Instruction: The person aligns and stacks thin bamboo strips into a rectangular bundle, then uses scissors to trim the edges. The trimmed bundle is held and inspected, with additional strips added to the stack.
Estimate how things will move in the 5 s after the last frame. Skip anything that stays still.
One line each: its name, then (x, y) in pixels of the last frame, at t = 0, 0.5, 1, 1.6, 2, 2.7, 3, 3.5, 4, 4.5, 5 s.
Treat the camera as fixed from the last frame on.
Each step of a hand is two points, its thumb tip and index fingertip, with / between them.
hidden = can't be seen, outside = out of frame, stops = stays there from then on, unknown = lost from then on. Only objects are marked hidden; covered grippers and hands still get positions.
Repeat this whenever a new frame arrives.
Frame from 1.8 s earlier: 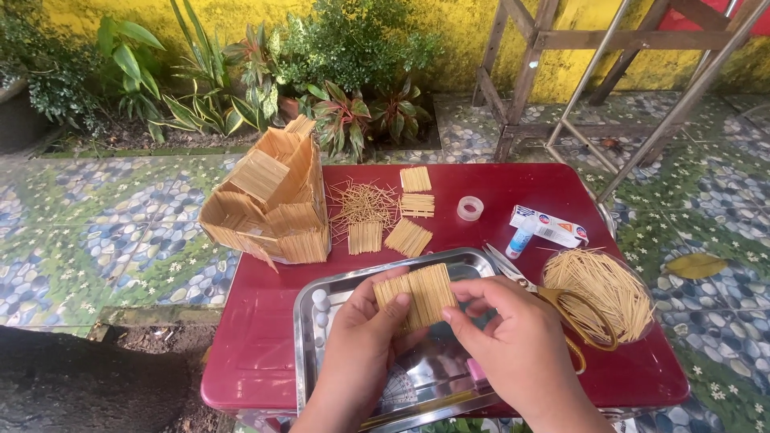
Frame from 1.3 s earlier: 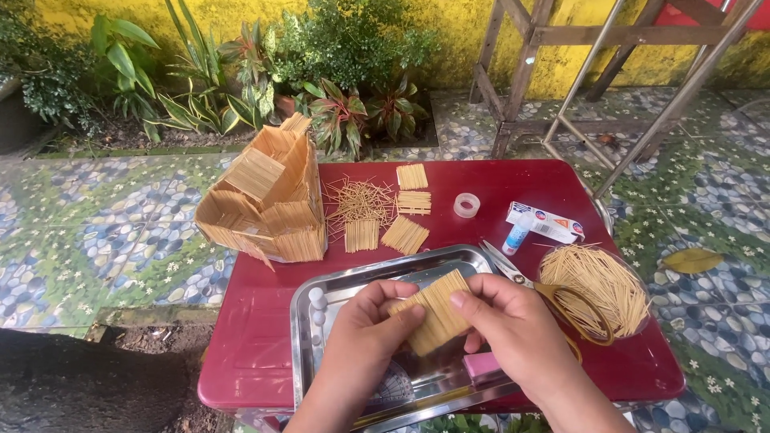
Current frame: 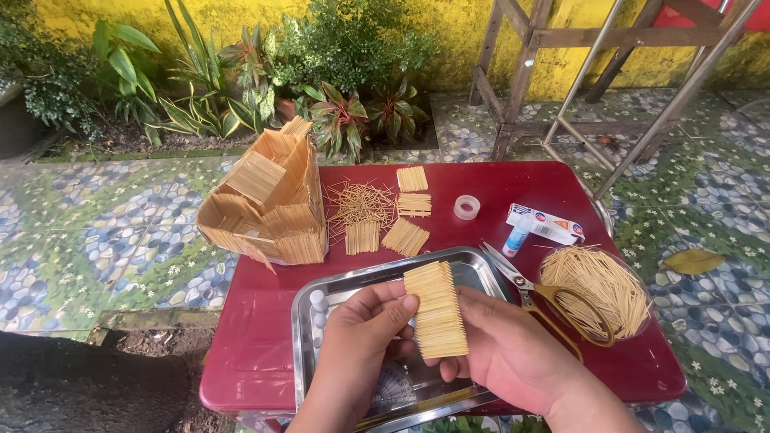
flat bamboo stick panel: (436, 310) (439, 312) (442, 315) (445, 319) (415, 311) (414, 307) stops
left hand: (412, 299)/(413, 292) (415, 302)/(410, 306) (417, 305)/(409, 309) (421, 308)/(412, 311) (395, 300)/(403, 294) (406, 305)/(404, 264) (410, 313)/(413, 278) (419, 315)/(413, 277) stops
right hand: (457, 300)/(418, 296) (460, 300)/(417, 299) (465, 302)/(429, 302) (464, 307)/(424, 303) (466, 297)/(455, 300) (466, 292)/(452, 293) (466, 290)/(454, 294) (469, 288)/(467, 303) (464, 293)/(456, 299) stops

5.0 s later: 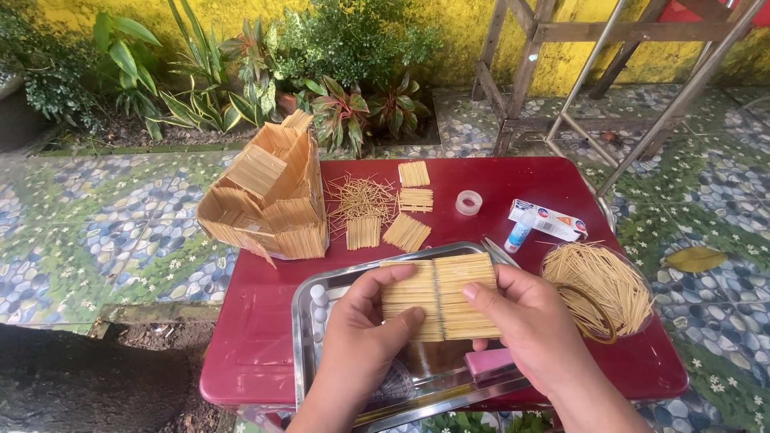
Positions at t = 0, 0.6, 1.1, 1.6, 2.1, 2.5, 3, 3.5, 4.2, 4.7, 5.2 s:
left hand: (422, 313)/(414, 273) (421, 312)/(413, 271) (422, 312)/(413, 271) (422, 313)/(413, 272) (422, 313)/(413, 272) (423, 313)/(414, 271) (425, 314)/(414, 268) (425, 312)/(422, 274) (428, 312)/(423, 280) (429, 315)/(423, 280) (436, 336)/(426, 277)
right hand: (465, 289)/(455, 289) (466, 289)/(457, 289) (465, 290)/(456, 290) (464, 290)/(454, 286) (464, 290)/(456, 288) (464, 292)/(455, 291) (456, 296)/(447, 292) (457, 292)/(446, 287) (456, 291)/(441, 286) (454, 297)/(438, 287) (450, 325)/(432, 291)

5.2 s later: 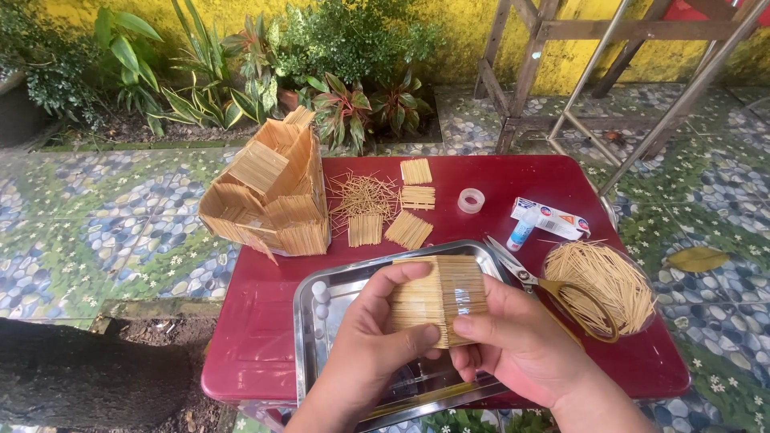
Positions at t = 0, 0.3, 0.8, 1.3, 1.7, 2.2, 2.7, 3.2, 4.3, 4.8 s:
right hand: (453, 322)/(434, 288) (452, 326)/(438, 290) (452, 325)/(438, 288) (450, 323)/(434, 281) (449, 324)/(434, 280) (452, 331)/(435, 286) (451, 334)/(436, 287) (455, 316)/(436, 285) (454, 319)/(437, 283) (458, 307)/(440, 289)

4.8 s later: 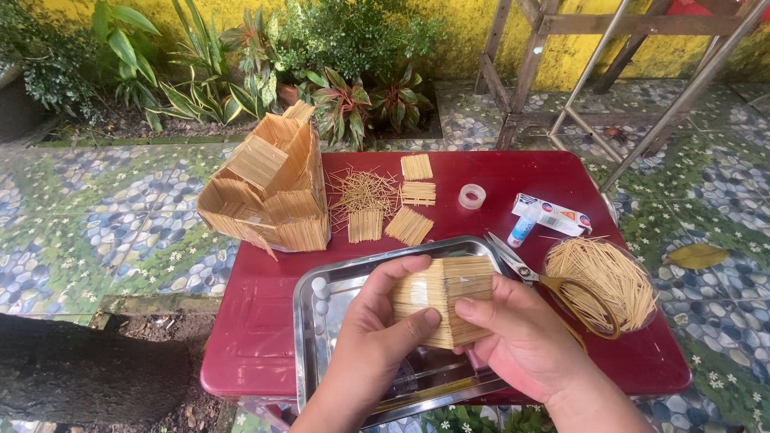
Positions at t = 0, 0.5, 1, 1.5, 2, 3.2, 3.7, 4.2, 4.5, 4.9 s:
flat bamboo stick panel: (422, 303) (422, 307) (424, 308) (424, 310) (423, 311) (425, 323) (423, 324) stops
flat bamboo stick panel: (470, 301) (470, 305) (472, 307) (470, 307) (471, 309) (470, 322) (468, 323) (471, 328) stops
left hand: (436, 316)/(428, 266) (434, 311)/(425, 268) (440, 313)/(414, 245) (438, 315)/(426, 260) (439, 317)/(429, 267) (445, 327)/(445, 295) (439, 322)/(442, 297) (439, 321)/(431, 293) (438, 317)/(443, 297) (438, 320)/(441, 300)
right hand: (459, 303)/(441, 285) (455, 311)/(434, 284) (459, 313)/(437, 279) (456, 311)/(434, 279) (458, 314)/(436, 283) (457, 319)/(424, 299) (456, 322)/(428, 301) (460, 321)/(434, 300) (461, 317)/(443, 305) (458, 322)/(445, 308)

